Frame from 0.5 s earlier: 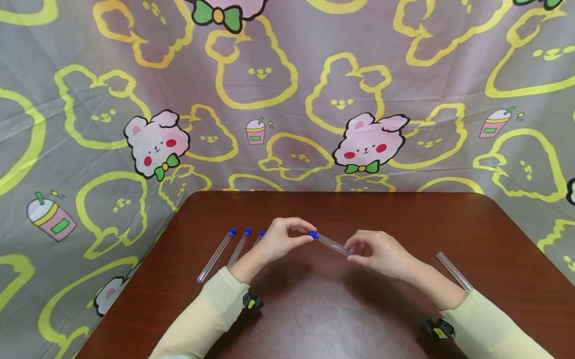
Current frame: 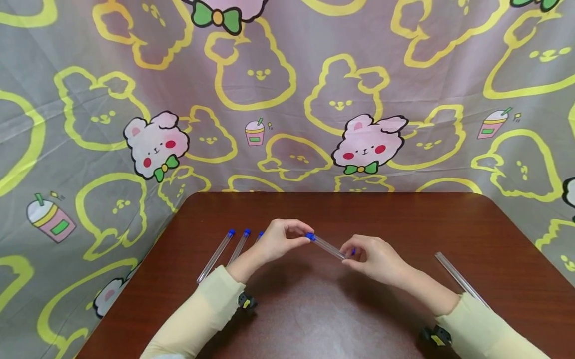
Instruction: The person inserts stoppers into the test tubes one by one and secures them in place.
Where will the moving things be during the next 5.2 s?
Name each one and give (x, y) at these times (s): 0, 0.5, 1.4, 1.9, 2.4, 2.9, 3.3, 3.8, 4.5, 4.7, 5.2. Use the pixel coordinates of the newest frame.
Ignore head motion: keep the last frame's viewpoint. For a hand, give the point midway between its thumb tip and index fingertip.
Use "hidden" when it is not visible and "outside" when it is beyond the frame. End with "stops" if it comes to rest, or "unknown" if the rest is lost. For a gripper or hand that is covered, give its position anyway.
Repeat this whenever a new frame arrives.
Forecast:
clear test tube with blue stopper: (337, 253) (335, 255) (340, 262) (338, 264) stops
left hand: (312, 237) (292, 239) (264, 251) (260, 251) (254, 252) (260, 255) (276, 255) (293, 251) (312, 246) (318, 246) (332, 247)
right hand: (343, 261) (340, 262) (339, 262) (336, 264) (330, 264) (334, 263) (346, 258) (365, 259) (395, 258) (400, 260) (413, 262)

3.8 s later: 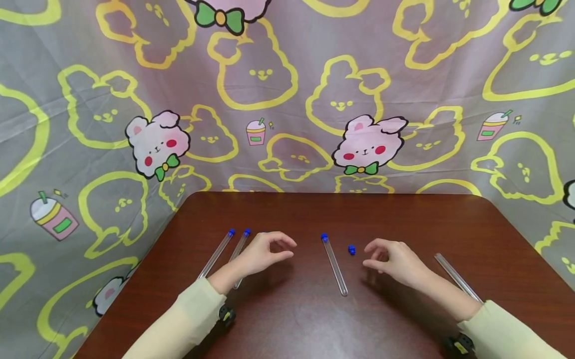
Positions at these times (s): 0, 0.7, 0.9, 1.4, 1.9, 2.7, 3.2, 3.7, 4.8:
blue stopper: (352, 249) (352, 249) (352, 249) (352, 249) (352, 249) (352, 249) (352, 251) (352, 251) (320, 247)
left hand: (294, 251) (313, 246) (319, 246) (333, 247) (342, 242) (353, 249) (354, 253) (353, 253) (321, 248)
right hand: (365, 259) (395, 258) (400, 260) (413, 261) (423, 262) (439, 270) (447, 275) (459, 273) (460, 282)

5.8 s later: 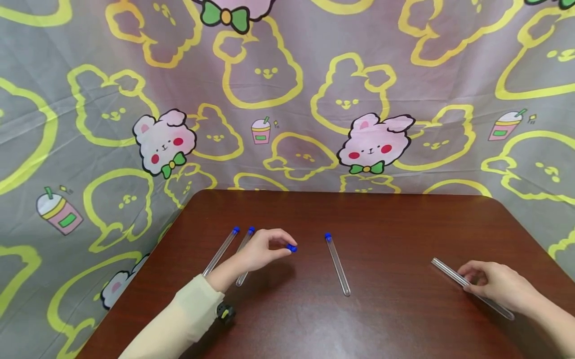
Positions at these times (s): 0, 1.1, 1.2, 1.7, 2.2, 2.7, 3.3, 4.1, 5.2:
clear test tube: (471, 288) (423, 261) (418, 259) (398, 252) (384, 249) (373, 246) (363, 248) (359, 247) (358, 250)
blue stopper: (292, 248) (281, 238) (284, 238) (298, 233) (311, 231) (317, 230) (324, 233) stops
left hand: (294, 250) (283, 239) (286, 239) (298, 234) (311, 232) (317, 231) (323, 233) stops
right hand: (463, 284) (420, 261) (414, 260) (394, 254) (379, 250) (369, 249) (360, 251) stops

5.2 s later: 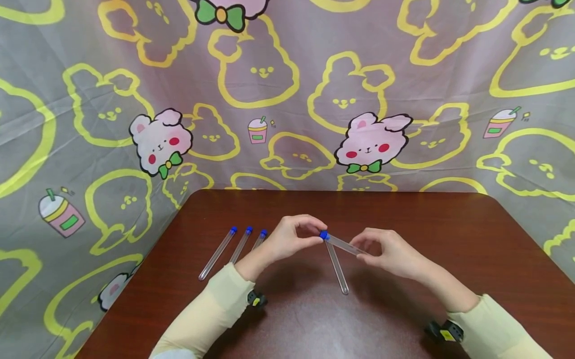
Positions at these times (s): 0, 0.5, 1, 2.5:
clear test tube: (356, 250) (361, 250) (369, 254) (374, 260)
blue stopper: (324, 235) (330, 233) (339, 229) (351, 236)
left hand: (324, 235) (309, 237) (297, 243) (268, 253)
right hand: (354, 254) (361, 254) (366, 255) (368, 257)

